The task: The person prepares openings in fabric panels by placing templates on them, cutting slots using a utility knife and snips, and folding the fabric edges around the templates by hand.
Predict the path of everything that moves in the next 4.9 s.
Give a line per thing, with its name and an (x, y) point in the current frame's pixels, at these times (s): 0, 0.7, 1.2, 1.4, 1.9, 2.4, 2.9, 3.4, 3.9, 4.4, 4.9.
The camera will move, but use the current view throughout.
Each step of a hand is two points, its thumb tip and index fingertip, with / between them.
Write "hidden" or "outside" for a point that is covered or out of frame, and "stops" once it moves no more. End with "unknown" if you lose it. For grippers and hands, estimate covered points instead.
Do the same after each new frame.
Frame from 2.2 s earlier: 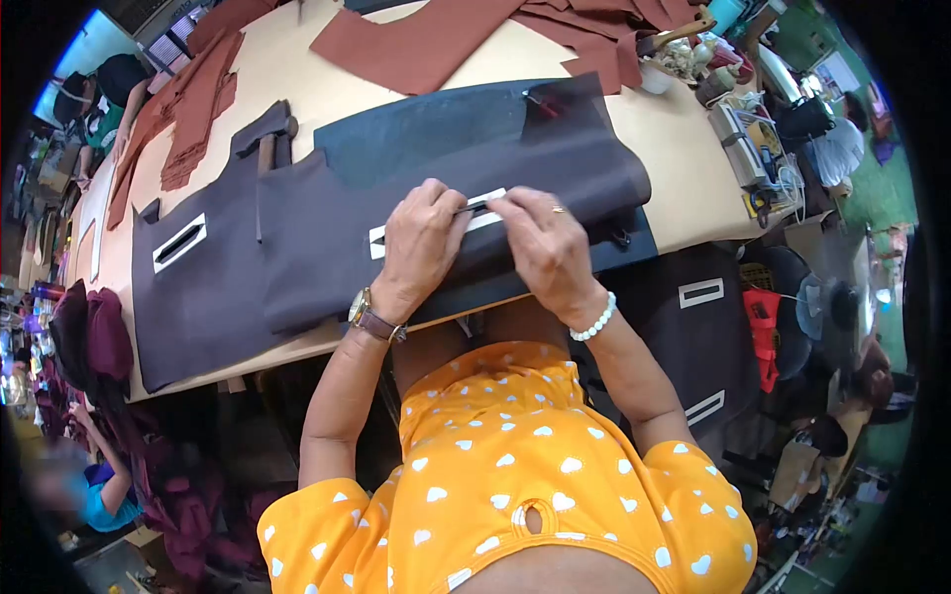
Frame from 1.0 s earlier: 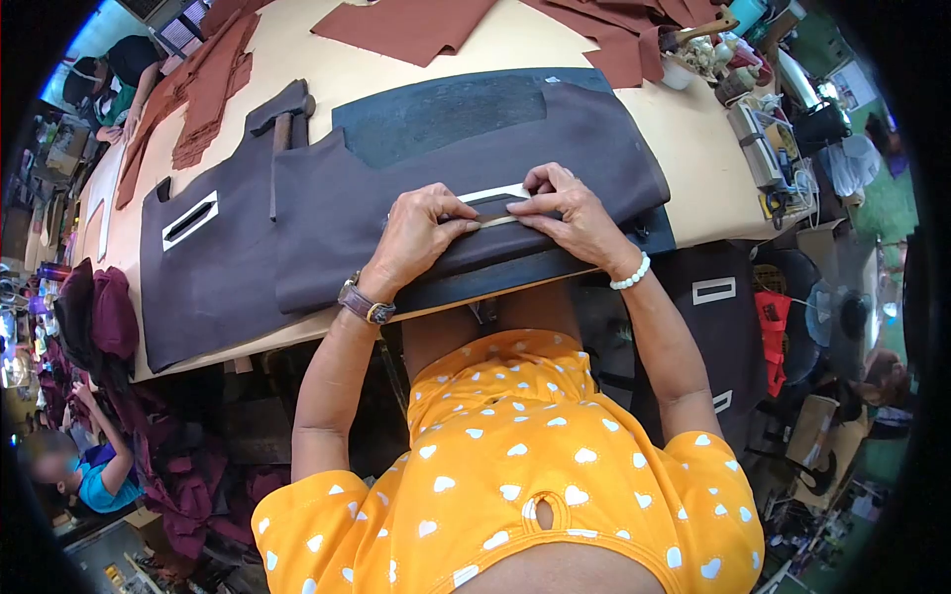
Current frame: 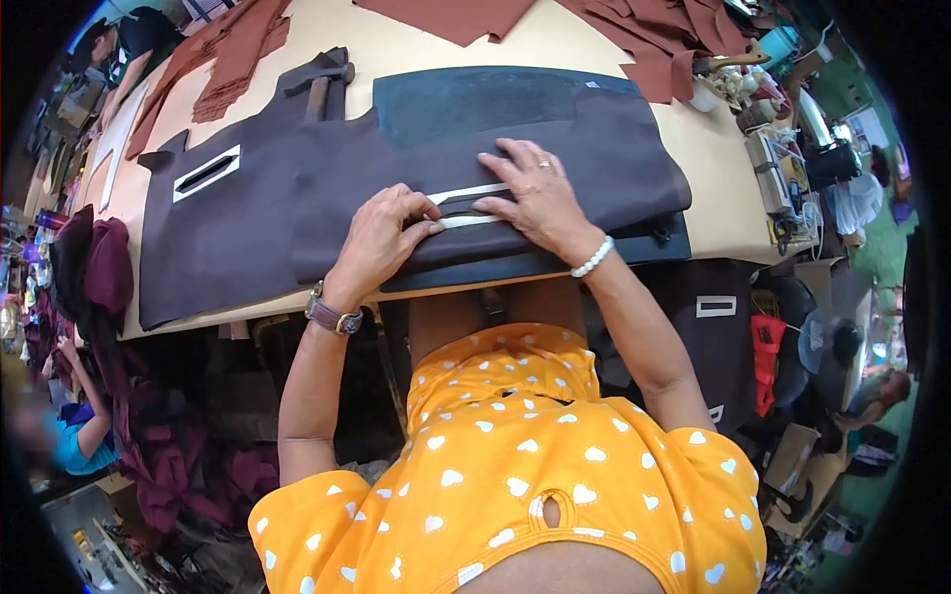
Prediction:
dark brown fabric panel with slot template: (483, 181) (477, 187) (471, 188) (471, 185) (450, 183) (480, 186) (464, 203) (360, 196) (282, 147) (238, 169) (196, 193)
left hand: (435, 226)/(429, 216) (425, 226)/(409, 206) (423, 227)/(408, 207) (426, 234)/(410, 207) (327, 159)/(293, 153) (324, 200)/(345, 189) (374, 180)/(359, 162) (240, 170)/(232, 165) (134, 85)/(131, 80) unknown
right hand: (480, 204)/(488, 157) (480, 200)/(482, 157) (448, 207)/(448, 165) (439, 222)/(438, 173) (465, 121)/(461, 114) (453, 133)/(451, 118) (436, 181)/(433, 126) (440, 105)/(419, 90) outside unknown

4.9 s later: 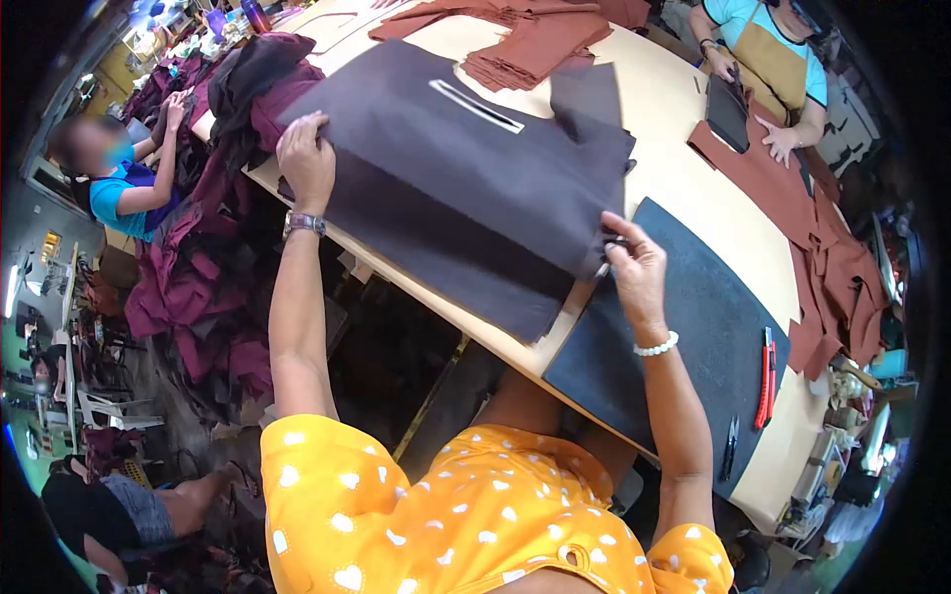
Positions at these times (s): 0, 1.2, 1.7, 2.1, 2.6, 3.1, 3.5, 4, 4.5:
dark brown fabric panel with slot template: (461, 156) (447, 190) (451, 196) (468, 192) (452, 188) (450, 189) (452, 190) (467, 189) (467, 189)
hammer with wooden handle: (596, 176) (596, 176) (596, 176) (596, 176) (596, 167) (620, 180) (540, 253) (559, 230) (603, 164)
left hand: (319, 134)/(324, 118) (302, 199)/(310, 185) (440, 123)/(450, 111) (456, 126)/(465, 123) (499, 137)/(494, 127) (502, 138)/(495, 127) (489, 132)/(489, 118) (505, 136)/(497, 126) (505, 138)/(500, 128)
right hand: (612, 243)/(606, 216) (548, 285)/(554, 243) (540, 282)/(552, 247) (542, 277)/(556, 246) (588, 214)/(609, 179) (609, 229)/(629, 190) (555, 306)/(559, 254) (554, 272)/(572, 229) (557, 216)/(583, 193)

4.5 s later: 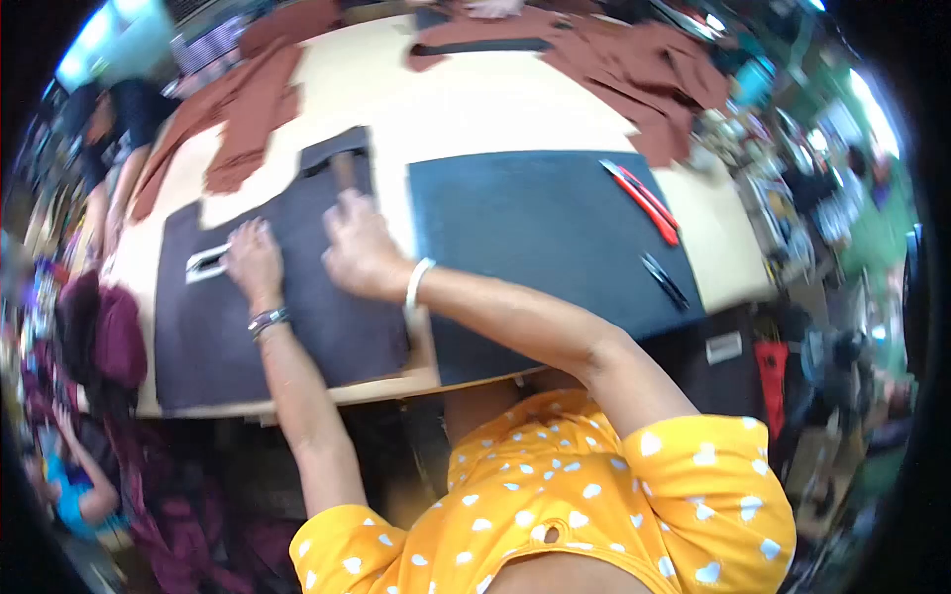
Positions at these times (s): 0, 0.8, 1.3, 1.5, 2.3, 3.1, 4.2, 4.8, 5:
dark brown fabric panel with slot template: (713, 379) (713, 379) (711, 402) (717, 400) (698, 237) (524, 76) (496, 326) (474, 309) (506, 305)
black thread snips: (664, 281) (664, 281) (664, 281) (664, 281) (664, 281) (664, 281) (664, 281) (698, 259) (656, 307)
left hand: (263, 226)/(255, 221) (490, 261)/(467, 222) (528, 306)/(510, 267) (525, 307)/(508, 268) (662, 243)/(671, 172) outside (611, 339)/(584, 290) (626, 327)/(616, 296) (658, 349)/(651, 314)
right hand: (335, 255)/(341, 217) (737, 399)/(746, 406) (736, 409)/(735, 417) (761, 401)/(753, 402) (738, 218)/(745, 135) (739, 63)/(737, 39) (612, 389)/(611, 370) (693, 265)/(687, 264) (670, 304)/(661, 302)

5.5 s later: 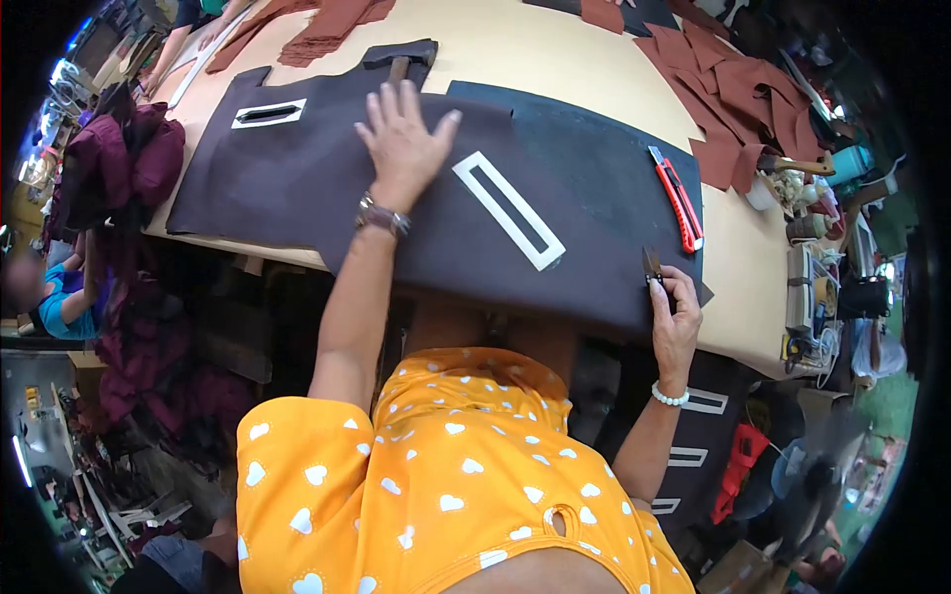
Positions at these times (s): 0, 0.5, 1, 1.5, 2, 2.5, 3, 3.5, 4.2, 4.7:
dark brown fabric panel with slot template: (490, 230) (448, 212) (475, 208) (488, 209) (425, 218) stops
red utility knife: (676, 199) (676, 199) (676, 199) (677, 193) (596, 168) (533, 182) (531, 173) (523, 148) (546, 187) (566, 233)
black thread snips: (655, 276) (640, 265) (639, 254) (627, 255) stops
left hand: (463, 122)/(414, 88) (437, 93)/(447, 65) (435, 65)/(462, 37) (481, 114)/(474, 65) (513, 199)/(475, 132) stops
right hand: (657, 284)/(658, 286) (656, 281)/(657, 282) (656, 273)/(660, 270) (685, 218)/(700, 212) (595, 198)/(604, 163) (539, 204)/(533, 163) (539, 191)/(529, 156) (527, 156)/(520, 140) (560, 209)/(548, 182) (594, 268)/(580, 232)

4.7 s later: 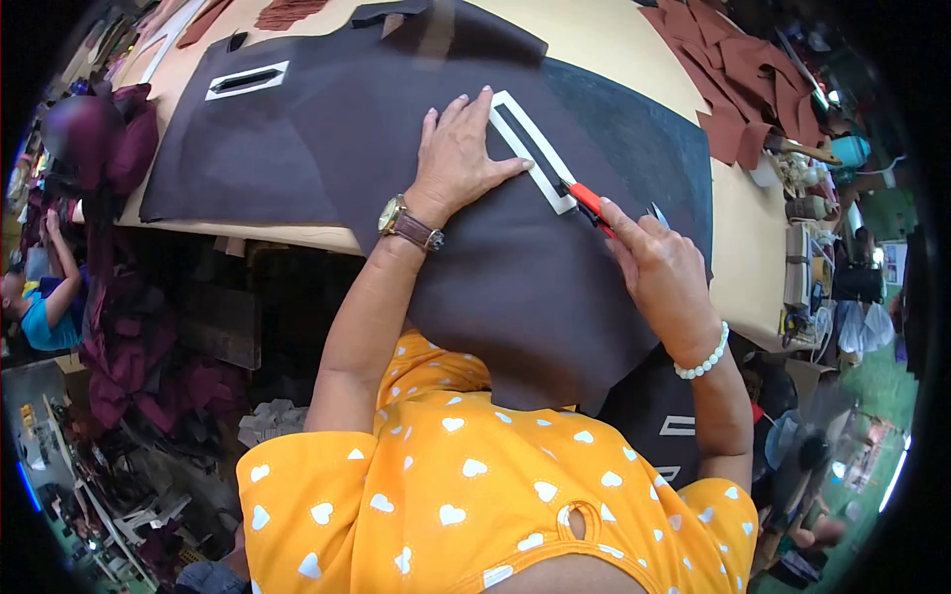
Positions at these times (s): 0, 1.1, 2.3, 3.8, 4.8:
dark brown fabric panel with slot template: (490, 200) (507, 197) (521, 246) (530, 230) (556, 212)
red utility knife: (591, 205) (684, 166) stops
black thread snips: (660, 217) (662, 235) (556, 222) (588, 222) (599, 256)
left hand: (527, 163)/(483, 89) (425, 124)/(423, 125) (527, 170)/(515, 167) (544, 186)/(531, 161) (557, 194)/(557, 197)
right hand: (622, 243)/(608, 205) (663, 246)/(675, 230) (564, 211)/(539, 215) (590, 201)/(585, 215) (608, 229)/(591, 244)

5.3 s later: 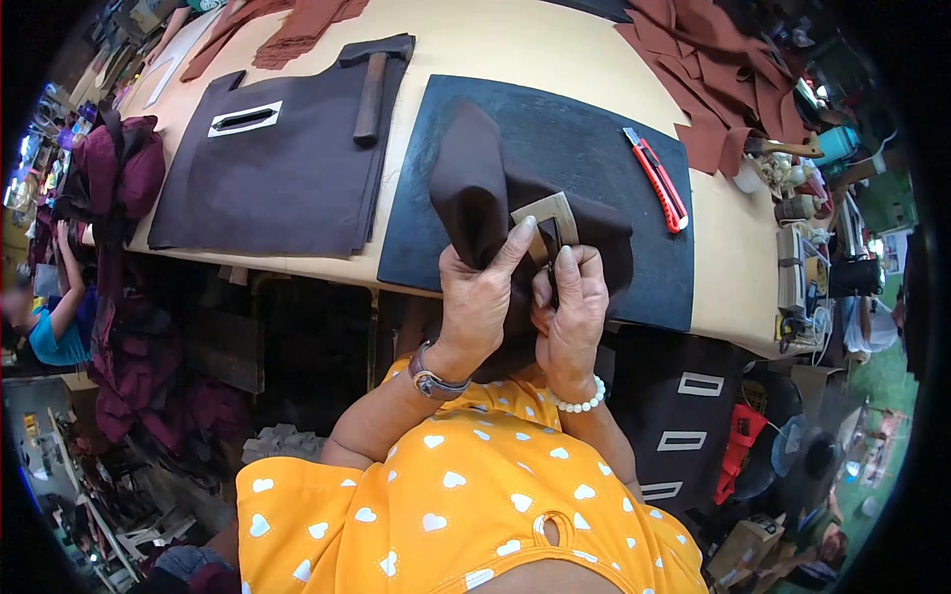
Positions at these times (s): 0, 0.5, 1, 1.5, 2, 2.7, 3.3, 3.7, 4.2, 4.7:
dark brown fabric panel with slot template: (517, 238) (509, 256) (496, 258) (486, 251) (455, 241) (207, 186) (483, 189) (472, 219) (467, 214) (467, 210)
black thread snips: (553, 270) (588, 289) (552, 264) (577, 266) (567, 291) (650, 242) (535, 266) (543, 257) (537, 249) (537, 252)
left hand: (525, 228)/(523, 224) (512, 215)/(514, 200) (506, 243)/(510, 221) (482, 214)/(491, 193) (490, 270)/(475, 134) (180, 160)/(169, 141) (530, 173)/(534, 168) (505, 191)/(508, 186) (510, 206)/(513, 201) (507, 206)/(513, 203)
right hand: (564, 249)/(561, 264) (554, 270)/(567, 234) (547, 246)/(542, 226) (548, 261)/(562, 226) (548, 288)/(546, 265) (637, 240)/(639, 227) (545, 262)/(525, 257) (560, 242)/(548, 243) stops

